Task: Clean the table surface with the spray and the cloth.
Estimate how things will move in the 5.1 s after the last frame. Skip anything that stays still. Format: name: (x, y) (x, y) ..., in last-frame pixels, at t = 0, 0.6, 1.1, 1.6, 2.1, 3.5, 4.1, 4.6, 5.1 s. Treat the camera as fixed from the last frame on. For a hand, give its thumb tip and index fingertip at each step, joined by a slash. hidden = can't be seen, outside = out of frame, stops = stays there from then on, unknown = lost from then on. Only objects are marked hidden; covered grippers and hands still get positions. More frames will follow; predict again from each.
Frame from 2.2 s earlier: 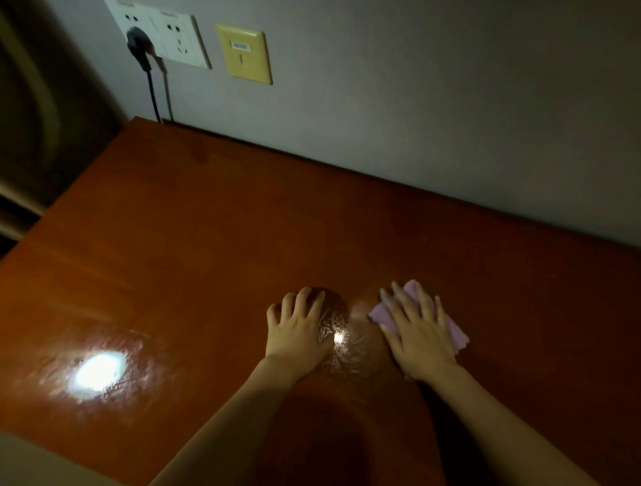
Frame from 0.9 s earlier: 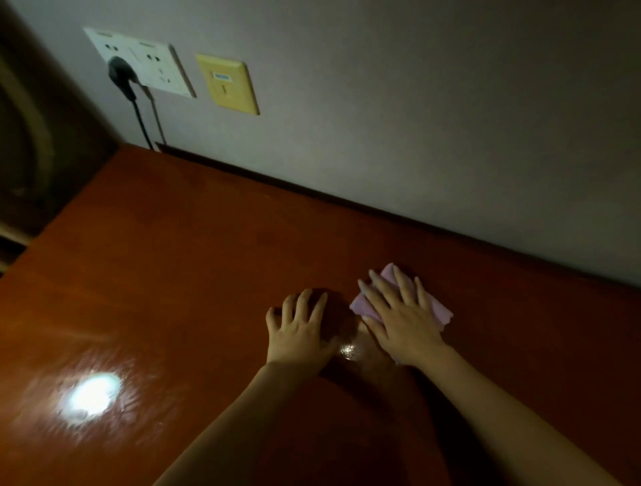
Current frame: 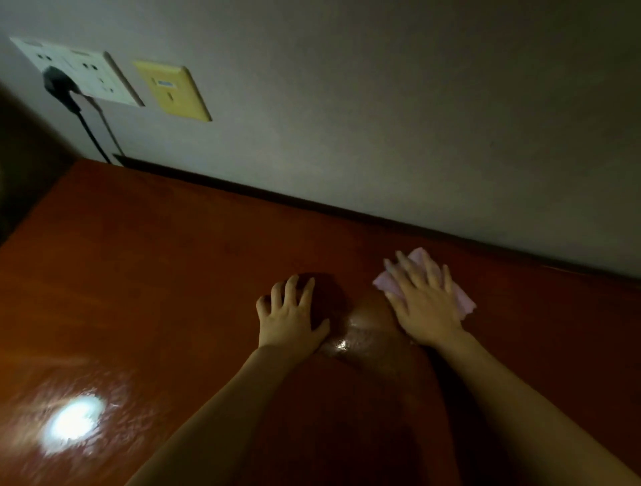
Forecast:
pink cleaning cloth: (424, 292) (402, 289) (422, 270) (463, 358) (400, 393) outside outside outside outside
left hand: (330, 313)/(310, 270) (349, 313)/(325, 268) (351, 328)/(338, 279) (363, 363)/(347, 309) (344, 404)/(337, 350) outside outside outside outside
right hand: (387, 286)/(389, 253) (367, 292)/(366, 260) (387, 257)/(399, 228) (421, 346)/(425, 310) (356, 396)/(359, 356) outside outside outside outside

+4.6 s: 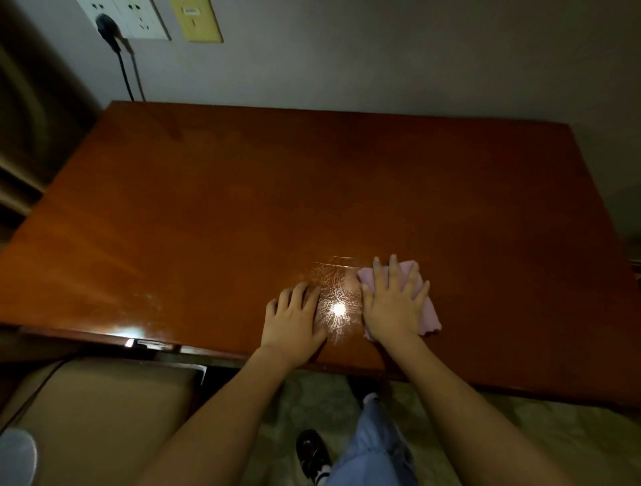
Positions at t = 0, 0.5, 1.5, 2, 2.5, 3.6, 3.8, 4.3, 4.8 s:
pink cleaning cloth: (399, 299) (464, 315) (424, 206) (458, 181) (442, 177) (413, 127) (429, 146) (459, 131) (499, 178)
left hand: (328, 316)/(317, 277) (373, 298)/(362, 262) (378, 218)/(363, 190) (389, 191)/(372, 166) (386, 180)/(370, 155) (391, 157)/(378, 135) (400, 157)/(383, 136) (424, 161)/(414, 138) (430, 168)/(416, 145)
right hand: (365, 281)/(380, 253) (429, 299)/(431, 277) (395, 194)/(401, 178) (429, 171)/(434, 159) (412, 171)/(410, 164) (388, 122)/(392, 104) (404, 146)/(402, 131) (434, 122)/(445, 106) (471, 173)/(471, 163)

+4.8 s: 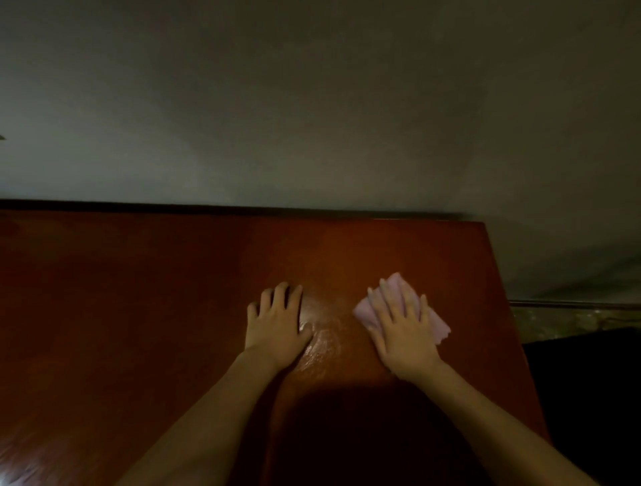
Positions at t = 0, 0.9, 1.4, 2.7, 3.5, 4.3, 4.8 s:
pink cleaning cloth: (402, 318) (376, 348) outside outside outside (404, 430) (399, 343)
left hand: (314, 314)/(299, 275) (271, 416)/(260, 373) (261, 485)/(244, 423) outside outside/(324, 479) (343, 420)/(321, 371) (340, 385)/(323, 342)
right hand: (368, 315)/(373, 287) (338, 338)/(347, 304) outside/(320, 452) outside outside/(358, 470) (367, 444)/(363, 405) (361, 336)/(366, 300)

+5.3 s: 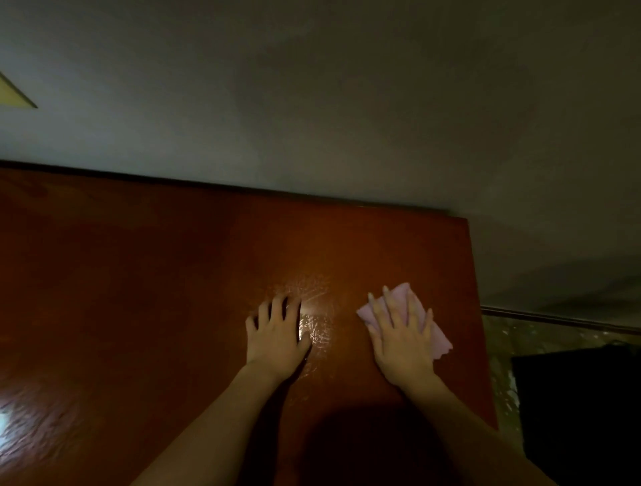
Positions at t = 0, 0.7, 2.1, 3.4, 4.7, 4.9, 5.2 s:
pink cleaning cloth: (405, 327) (395, 279) (420, 265) (359, 336) (406, 478) (355, 484) outside
left hand: (310, 323)/(297, 286) (323, 284)/(308, 251) (350, 268)/(335, 235) (310, 351)/(302, 313) outside/(271, 454) outside/(261, 483) outside/(268, 485)
right hand: (370, 320)/(374, 301) (363, 274)/(362, 259) (391, 264)/(388, 240) (321, 338)/(324, 306) (367, 448)/(382, 409) (312, 466)/(327, 422) outside

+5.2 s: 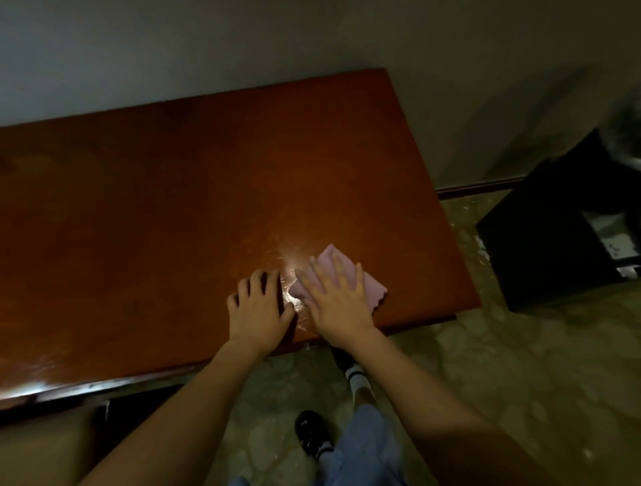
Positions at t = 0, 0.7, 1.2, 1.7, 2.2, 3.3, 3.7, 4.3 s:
pink cleaning cloth: (338, 287) (443, 253) (413, 171) (389, 108) (377, 83) (132, 116) (39, 131) outside
left hand: (292, 296)/(274, 264) (361, 255)/(347, 224) (357, 190)/(344, 167) (345, 144)/(333, 143) (325, 130)/(317, 127) (59, 157)/(44, 143) outside outside
right hand: (303, 294)/(297, 262) (409, 250)/(410, 228) (385, 171)/(386, 161) (363, 109)/(377, 85) (351, 76)/(362, 60) (103, 122)/(109, 97) (8, 141)/(10, 115) outside

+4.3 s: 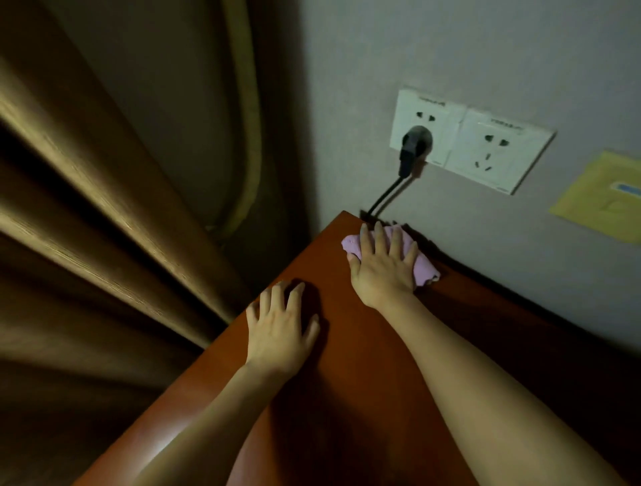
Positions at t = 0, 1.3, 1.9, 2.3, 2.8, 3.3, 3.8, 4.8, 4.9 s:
pink cleaning cloth: (389, 257) (438, 321) outside outside hidden hidden hidden outside outside
left hand: (319, 307)/(301, 271) (383, 364)/(362, 318) outside/(549, 441) outside outside unknown
right hand: (351, 250)/(365, 220) (399, 312)/(424, 276) (632, 469)/outside outside outside unknown

